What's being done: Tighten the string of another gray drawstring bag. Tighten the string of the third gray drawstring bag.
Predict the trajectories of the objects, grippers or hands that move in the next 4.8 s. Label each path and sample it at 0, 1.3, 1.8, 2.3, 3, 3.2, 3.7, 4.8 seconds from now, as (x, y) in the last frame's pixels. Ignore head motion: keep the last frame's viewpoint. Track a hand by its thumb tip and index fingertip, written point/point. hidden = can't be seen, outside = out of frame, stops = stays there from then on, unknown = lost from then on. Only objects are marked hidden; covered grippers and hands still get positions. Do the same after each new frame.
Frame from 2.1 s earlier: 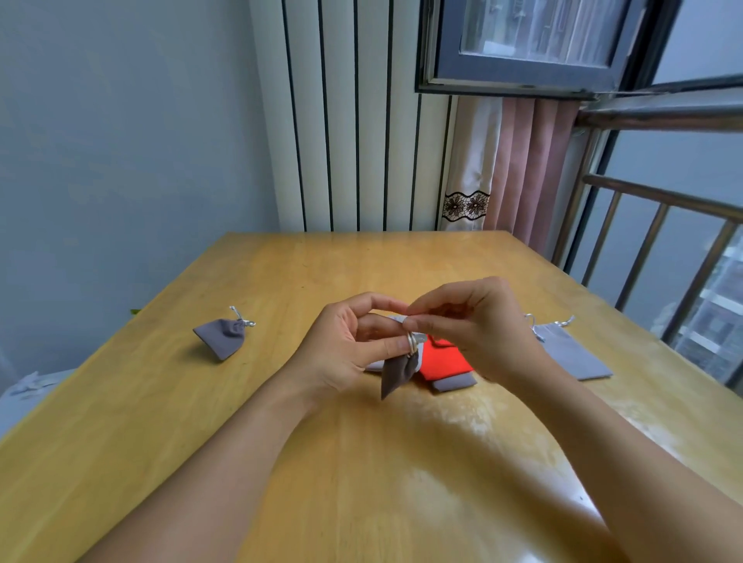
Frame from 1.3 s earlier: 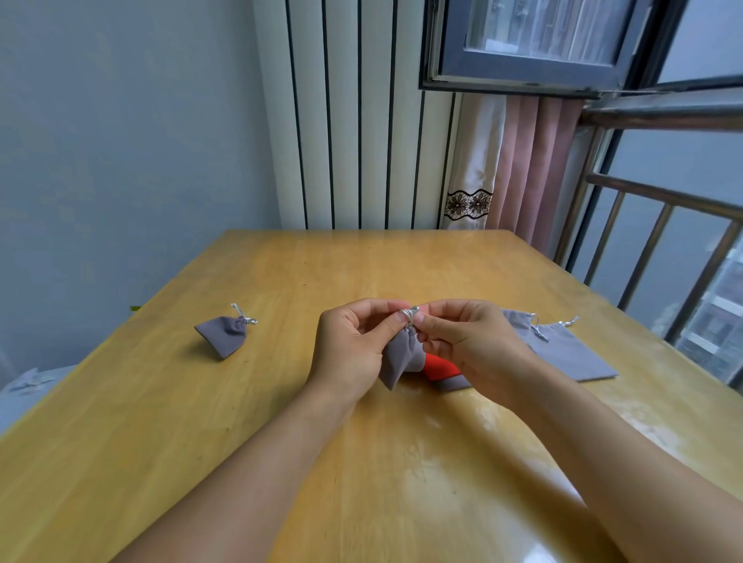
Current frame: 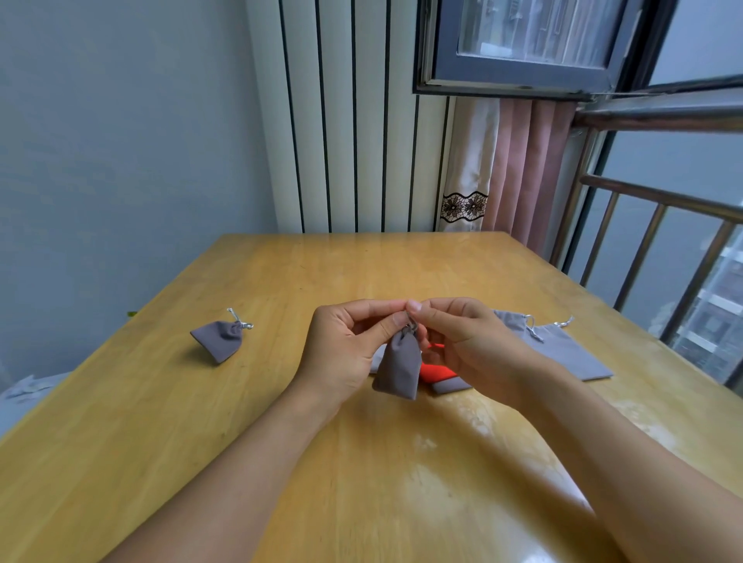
small dark gray drawstring bag: (399, 366) (410, 330) (273, 296) (247, 346) stops
small dark gray drawstring bag: hidden hidden hidden (495, 366) (495, 366) (495, 366) (495, 351) (423, 349)
light gray drawstring bag: (512, 323) (512, 323) (512, 323) (512, 323) (476, 320) (484, 338) stops
left hand: (404, 315)/(407, 305) (386, 301)/(386, 309) (261, 302)/(273, 288) (349, 319)/(331, 285) (424, 373)/(417, 336) (421, 373)/(414, 330) (421, 373)/(409, 327) (389, 314)/(396, 338)
right hand: (407, 300)/(402, 332) (422, 295)/(427, 311) (444, 322)/(443, 305) (497, 306)/(491, 286) (505, 293)/(490, 284) (506, 325)/(502, 301) (502, 348)/(509, 332) (446, 307)/(450, 330)

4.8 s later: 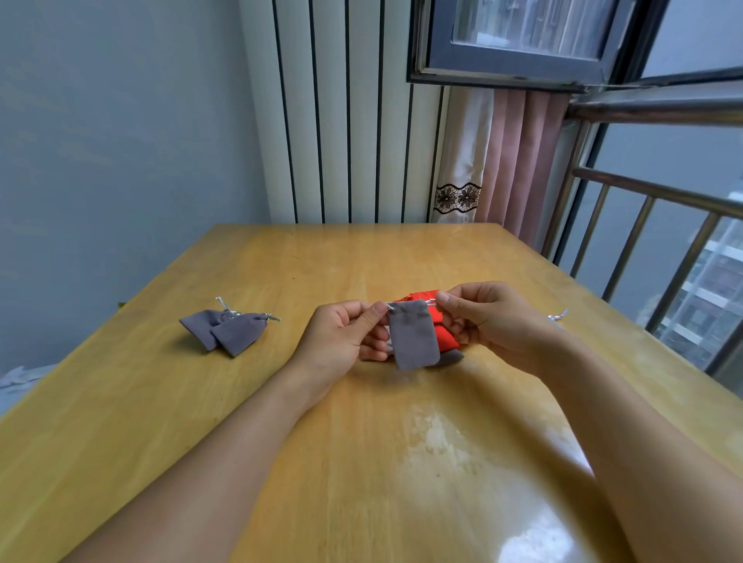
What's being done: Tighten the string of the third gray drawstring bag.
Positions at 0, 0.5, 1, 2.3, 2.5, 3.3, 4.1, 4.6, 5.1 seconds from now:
small dark gray drawstring bag: (413, 335) (389, 311) (386, 323) (377, 360) (378, 353) (385, 382) (384, 353) (382, 368) (372, 350)
left hand: (381, 302)/(388, 325) (341, 274)/(345, 295) (348, 264)/(352, 288) (396, 302)/(406, 315) (390, 293)/(400, 303) (414, 314)/(403, 347) (387, 298)/(395, 309) (397, 328)/(397, 312) (382, 306)/(385, 297)
right hand: (437, 295)/(441, 317) (450, 273)/(451, 291) (437, 262)/(446, 284) (408, 300)/(404, 299) (413, 298)/(414, 301) (401, 310)/(395, 311) (392, 322)/(396, 306) (393, 334)/(392, 327) (386, 310)/(378, 318)

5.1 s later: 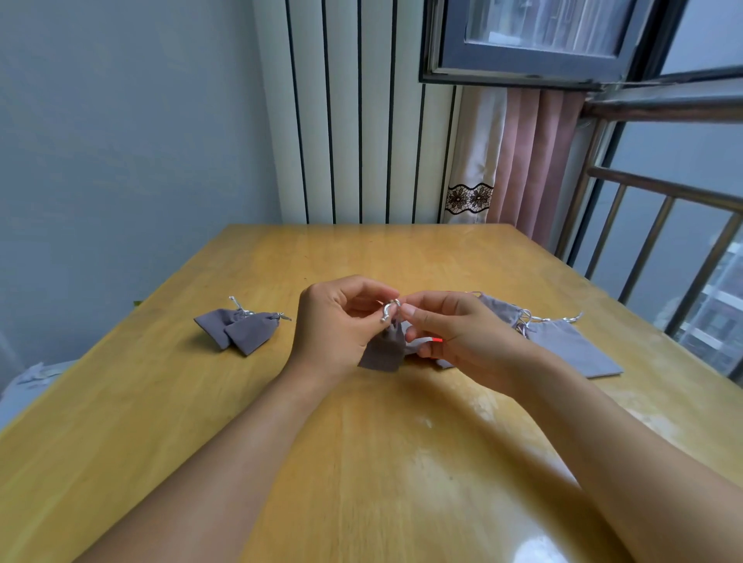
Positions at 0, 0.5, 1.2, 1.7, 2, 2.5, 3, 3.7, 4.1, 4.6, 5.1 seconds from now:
small dark gray drawstring bag: (384, 351) (396, 346) (411, 293) (405, 316) (400, 324) (391, 345) (393, 352) (389, 344) (396, 352) (433, 367) (424, 347)
left hand: (394, 306)/(397, 297) (394, 299)/(394, 288) (366, 259)/(378, 280) (400, 314)/(398, 305) (387, 327)/(389, 331) (406, 302)/(413, 328) (399, 309)/(410, 314) (407, 309)/(420, 311) (406, 312)/(410, 301) (419, 338)/(423, 315) (415, 312)/(414, 291)
right hand: (398, 310)/(389, 319) (411, 300)/(409, 310) (442, 270)/(457, 279) (407, 312)/(419, 300) (406, 322)/(407, 309) (399, 322)/(418, 347) (410, 316)/(415, 312) (417, 313)/(425, 313) (417, 308)/(420, 307) (414, 334)/(410, 327) (427, 313)/(421, 304)

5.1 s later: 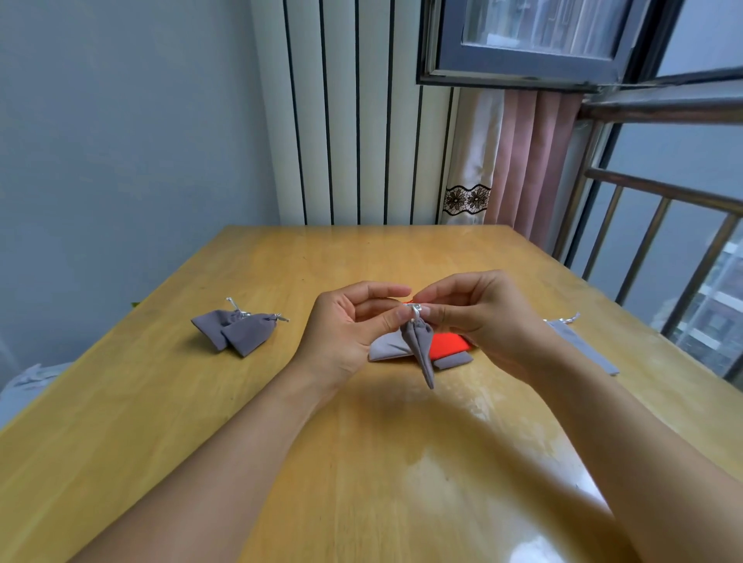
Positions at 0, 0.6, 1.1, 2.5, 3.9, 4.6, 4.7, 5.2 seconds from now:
small dark gray drawstring bag: (420, 348) (409, 343) (401, 353) (400, 354) (408, 353) (438, 356) stops
left hand: (412, 313)/(410, 292) (401, 304)/(406, 304) (404, 311)/(404, 301) (401, 314)/(410, 303) (412, 316)/(406, 289) (419, 315)/(418, 304) (424, 318)/(418, 301) (430, 311)/(420, 299)
right hand: (424, 315)/(417, 305) (419, 317)/(414, 301) (402, 321)/(406, 300) (419, 319)/(403, 308) (418, 317)/(414, 300) (422, 316)/(416, 302) (424, 314)/(418, 299) (415, 313)/(415, 296)

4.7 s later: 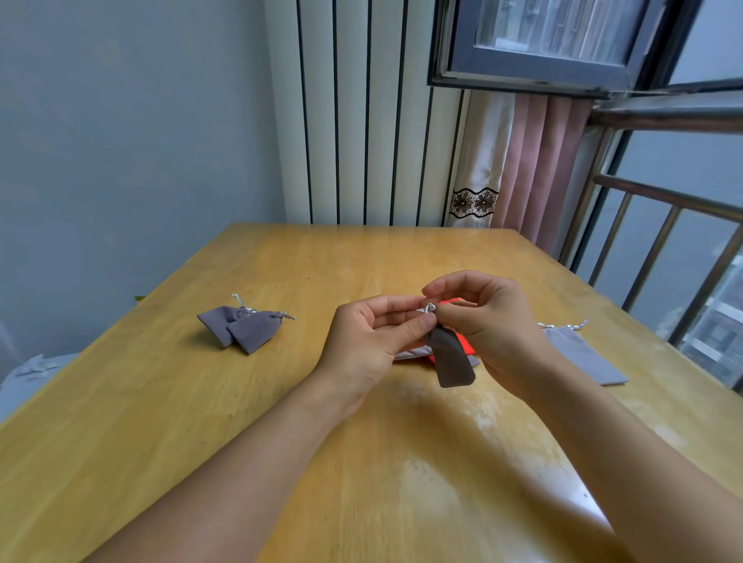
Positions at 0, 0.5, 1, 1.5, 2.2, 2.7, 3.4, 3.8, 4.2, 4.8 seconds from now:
small dark gray drawstring bag: (450, 356) (449, 356) (445, 359) (430, 343) (422, 352) (427, 343) (424, 346) (436, 338) (432, 341) (425, 321)
left hand: (433, 320)/(427, 303) (440, 313)/(429, 301) (421, 307)/(429, 313) (406, 303)/(422, 300) (407, 299)/(404, 292) (419, 306)/(403, 288) (412, 304)/(399, 288) (425, 319)/(417, 309) (417, 305)/(418, 297) (388, 286)/(385, 290)
right hand: (433, 316)/(428, 301) (424, 315)/(425, 298) (418, 316)/(424, 291) (421, 302)/(429, 277) (416, 303)/(415, 309) (416, 301)/(410, 310) (420, 297)/(424, 304) (421, 300)/(410, 305) (415, 299)/(417, 308) (432, 291)/(420, 291)

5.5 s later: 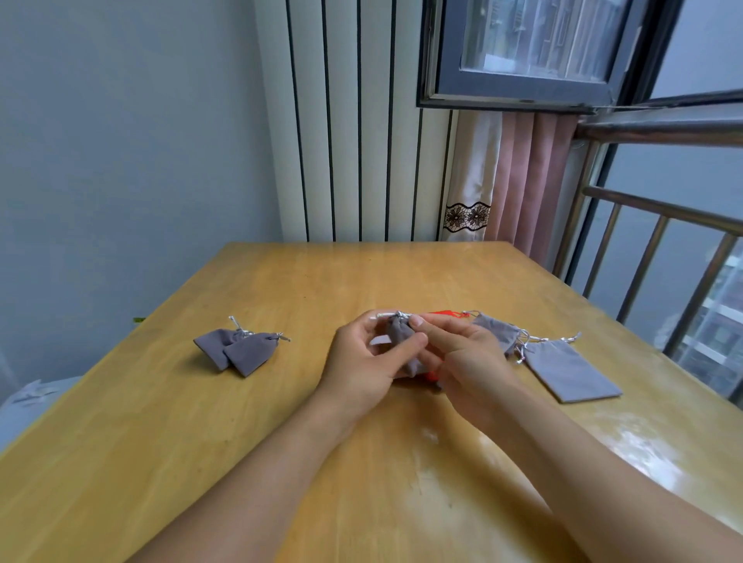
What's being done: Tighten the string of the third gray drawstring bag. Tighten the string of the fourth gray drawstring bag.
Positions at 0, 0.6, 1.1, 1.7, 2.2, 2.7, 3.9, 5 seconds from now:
small dark gray drawstring bag: (403, 337) (341, 345) (290, 351) stops
light gray drawstring bag: (497, 332) (488, 330) (428, 327) (391, 357) (385, 357) (378, 348) (397, 320) (397, 387)
left hand: (424, 340)/(411, 319) (337, 328)/(320, 298) (417, 390)/(425, 359) (370, 309)/(382, 316) (351, 296)/(365, 311) (338, 293)/(361, 290) (309, 286)/(320, 310) (408, 320)/(425, 336)
right hand: (412, 321)/(407, 322) (510, 315)/(507, 312) (445, 297)/(440, 295) (425, 324)/(422, 316) (425, 313)/(424, 327) (415, 310)/(428, 320) (461, 280)/(479, 305) (405, 328)/(395, 317)

